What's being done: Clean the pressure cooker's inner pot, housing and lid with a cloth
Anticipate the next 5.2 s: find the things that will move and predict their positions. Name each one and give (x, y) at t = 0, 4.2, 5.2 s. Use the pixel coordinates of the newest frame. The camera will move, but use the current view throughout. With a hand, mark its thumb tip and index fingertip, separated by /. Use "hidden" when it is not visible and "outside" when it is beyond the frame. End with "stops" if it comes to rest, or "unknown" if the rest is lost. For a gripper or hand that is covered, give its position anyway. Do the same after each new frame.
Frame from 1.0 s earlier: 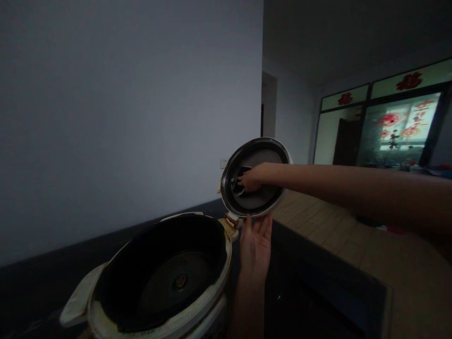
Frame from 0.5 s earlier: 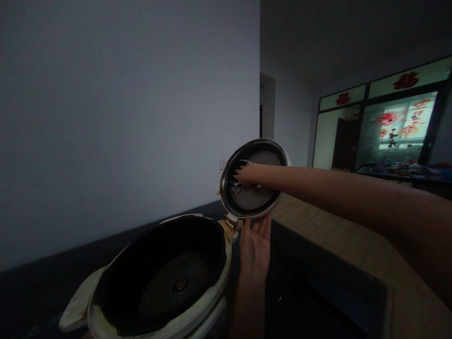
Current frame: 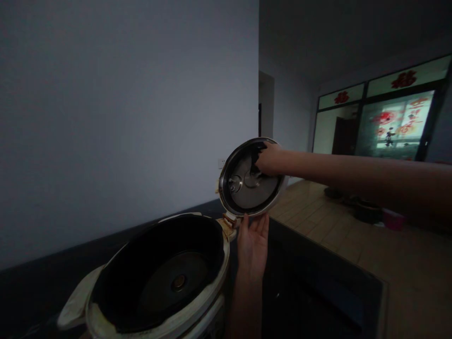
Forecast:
dark cloth with white trim: (257, 158) (220, 204) (249, 210)
right hand: (262, 171)/(262, 171) (224, 201)/(223, 199) (255, 208)/(257, 208)

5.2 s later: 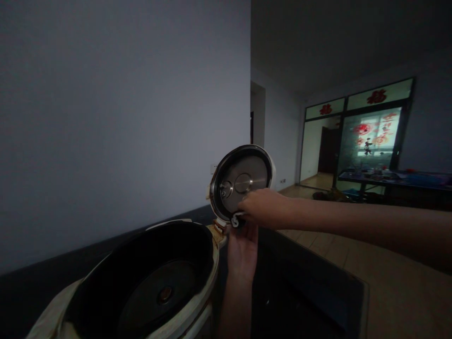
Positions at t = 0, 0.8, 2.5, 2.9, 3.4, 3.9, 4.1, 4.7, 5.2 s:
dark cloth with white trim: (239, 217) (253, 164) (215, 182) (211, 213) (207, 234) (207, 270) (202, 289) outside outside
right hand: (244, 214)/(246, 214) (257, 161)/(258, 164) (216, 180)/(216, 181) (216, 208)/(214, 210) (210, 230)/(209, 228) (216, 280)/(211, 280) (219, 293)/(213, 291) outside outside

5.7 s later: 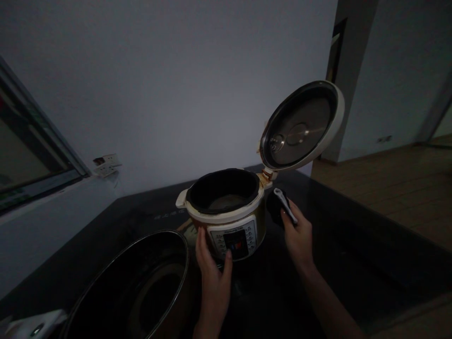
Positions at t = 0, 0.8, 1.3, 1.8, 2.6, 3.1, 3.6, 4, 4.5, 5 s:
dark cloth with white trim: (278, 207) (259, 204) (233, 215) (241, 210) (189, 214) (177, 187) (175, 204) (196, 193) (236, 216) (234, 221)
left hand: (225, 248)/(203, 228) (218, 237)/(195, 224) (220, 238)/(195, 224) (219, 238)/(195, 224) (218, 232)/(213, 222) (217, 238)/(197, 224) (216, 239)/(200, 225) (216, 238)/(197, 224) (220, 238)/(198, 226) (228, 247)/(201, 234)
right hand: (280, 209)/(279, 197) (263, 211)/(253, 203) (235, 218)/(231, 214) (246, 215)/(241, 211) (188, 220)/(187, 222) (180, 185)/(179, 183) (177, 210)/(174, 213) (204, 189)/(189, 186) (243, 220)/(232, 218) (237, 224)/(230, 223)

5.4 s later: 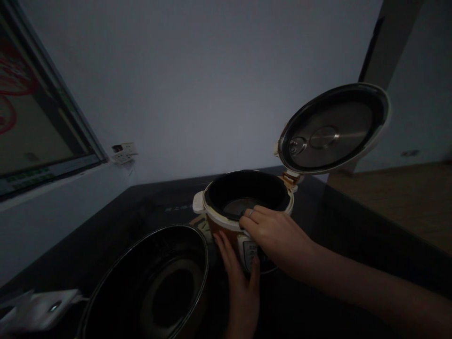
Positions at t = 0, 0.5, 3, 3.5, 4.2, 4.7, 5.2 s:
dark cloth with white trim: (244, 224) (201, 221) hidden hidden (212, 237) (222, 227) (215, 244)
right hand: (250, 230)/(244, 231) (201, 213)/(198, 216) unknown

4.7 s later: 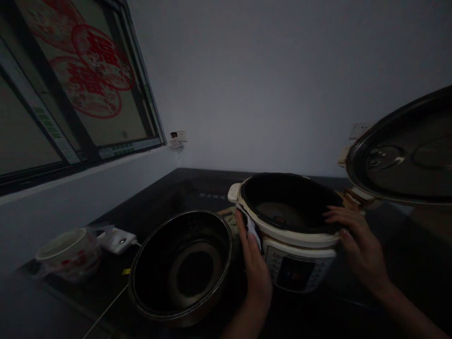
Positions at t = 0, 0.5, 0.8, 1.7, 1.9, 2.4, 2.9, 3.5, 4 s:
dark cloth with white trim: (251, 229) (240, 243) (277, 261) (303, 273) (312, 264) (322, 255) (322, 252) (332, 252) hidden
left hand: (246, 231)/(237, 214) (248, 247)/(239, 230) (295, 273)/(277, 242) (318, 309)/(346, 291) (308, 291)/(329, 267) (297, 259)/(320, 238) (295, 249)/(306, 226) (296, 249)/(305, 229) (299, 248)/(304, 228)
right hand: (338, 229)/(326, 223) (337, 228)/(326, 223) (337, 230)/(326, 224) (352, 247)/(343, 221) outside/(347, 304) (313, 263)/(340, 241) (318, 257)/(343, 237) (340, 254)/(339, 240) unknown

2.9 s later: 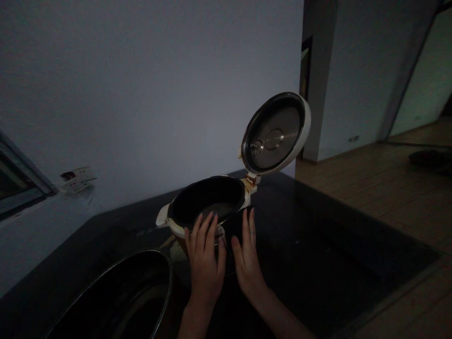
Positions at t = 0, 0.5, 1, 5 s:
dark cloth with white trim: (236, 229) (251, 223) hidden (255, 215)
gold and white pressure cooker with hinged lid: (209, 222) (209, 222) (209, 222) (218, 213)
right hand: (234, 235)/(245, 211) (252, 222)/(254, 212) unknown

